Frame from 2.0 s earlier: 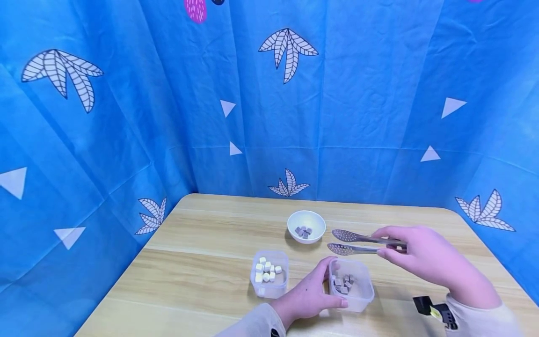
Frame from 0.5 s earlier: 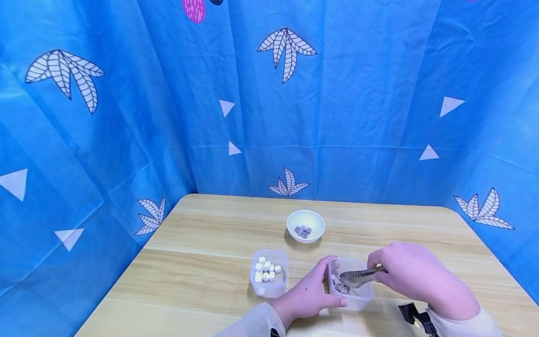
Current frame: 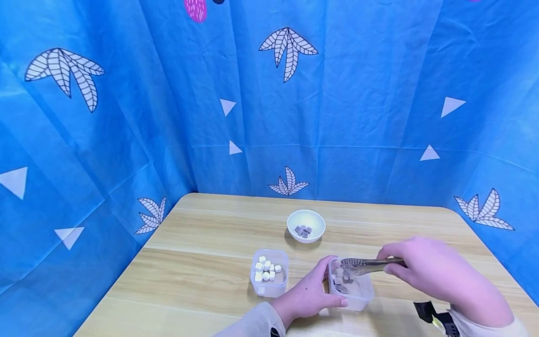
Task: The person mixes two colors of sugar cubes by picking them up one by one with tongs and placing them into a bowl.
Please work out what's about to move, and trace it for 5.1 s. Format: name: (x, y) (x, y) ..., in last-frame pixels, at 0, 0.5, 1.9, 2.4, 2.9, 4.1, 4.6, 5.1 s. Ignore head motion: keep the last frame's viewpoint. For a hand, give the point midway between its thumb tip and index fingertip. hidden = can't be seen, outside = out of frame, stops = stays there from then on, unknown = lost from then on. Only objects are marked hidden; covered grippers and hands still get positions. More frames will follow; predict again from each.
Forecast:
metal tongs: (371, 265) (366, 241) (345, 230) (350, 232) (364, 248) (359, 276) (360, 274) (363, 270)
brown sugar cube: (347, 271) (348, 244) (320, 226) hidden hidden hidden hidden hidden
right hand: (377, 269) (372, 245) (349, 236) (356, 236) (371, 249) (364, 279) (365, 275) (371, 272)

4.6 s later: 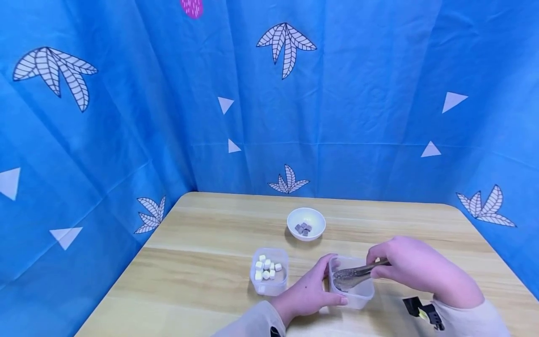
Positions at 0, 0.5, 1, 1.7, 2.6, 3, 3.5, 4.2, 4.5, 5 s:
metal tongs: (360, 272) (364, 268) (370, 257) (360, 235) (347, 235) (345, 237) (349, 238) (359, 245) (363, 249) (369, 258)
brown sugar cube: hidden hidden (335, 262) (323, 233) (319, 231) hidden hidden hidden hidden hidden
right hand: (366, 274) (371, 270) (376, 260) (368, 240) (353, 241) (350, 242) (351, 242) (363, 246) (367, 251) (374, 257)

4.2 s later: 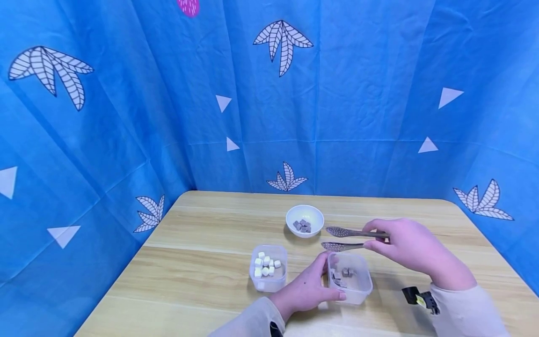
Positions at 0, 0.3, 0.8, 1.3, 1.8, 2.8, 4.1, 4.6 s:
metal tongs: (356, 239) (361, 243) (367, 251) (366, 259) (357, 265) (357, 265) (354, 266) (360, 260)
right hand: (360, 240) (365, 244) (372, 251) (372, 260) (362, 266) (363, 268) (360, 270) (367, 262)

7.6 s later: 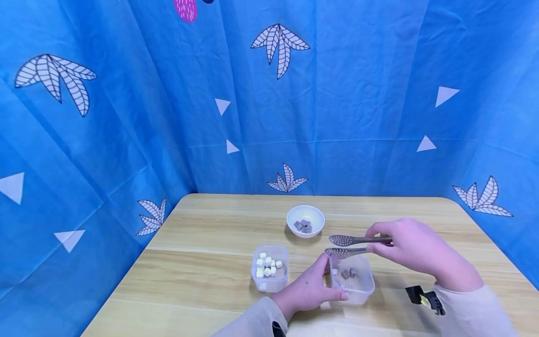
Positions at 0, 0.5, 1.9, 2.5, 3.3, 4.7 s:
metal tongs: (360, 244) (368, 252) (357, 265) (357, 264) (355, 263) (341, 226)
right hand: (363, 246) (372, 252) (363, 268) (363, 266) (361, 265) (348, 232)

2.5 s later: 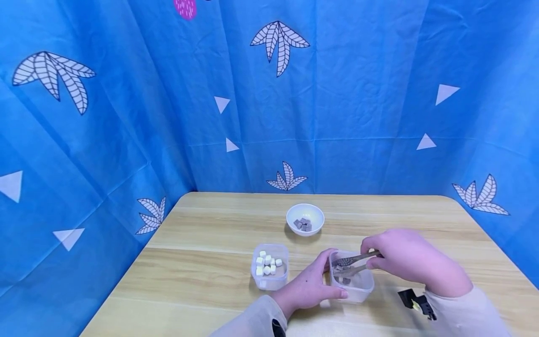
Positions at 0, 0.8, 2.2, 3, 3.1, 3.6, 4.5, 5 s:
metal tongs: (356, 262) (355, 261) (341, 224) (342, 226) (345, 228) (364, 246) (362, 270) (365, 253)
right hand: (363, 264) (361, 263) (348, 230) (348, 231) (349, 232) (369, 248) (370, 275) (371, 256)

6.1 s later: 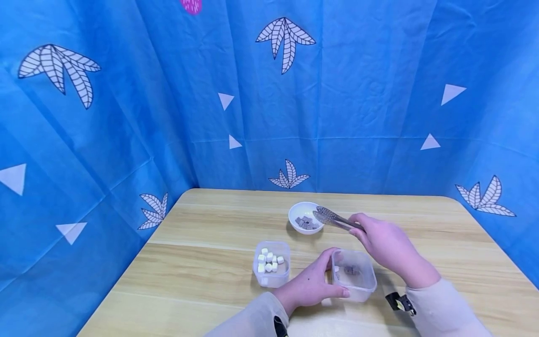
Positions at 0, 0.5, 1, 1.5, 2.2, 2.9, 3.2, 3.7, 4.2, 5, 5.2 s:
metal tongs: (339, 221) (334, 226) (341, 229) (360, 235) (367, 261) (358, 265) (358, 266) (359, 265) (364, 242) (344, 220) (345, 219)
brown sugar cube: hidden hidden hidden hidden hidden hidden hidden hidden (336, 244) (320, 213) hidden
right hand: (347, 229) (341, 234) (346, 233) (368, 237) (372, 263) (362, 269) (362, 270) (365, 270) (370, 245) (351, 226) (350, 224)

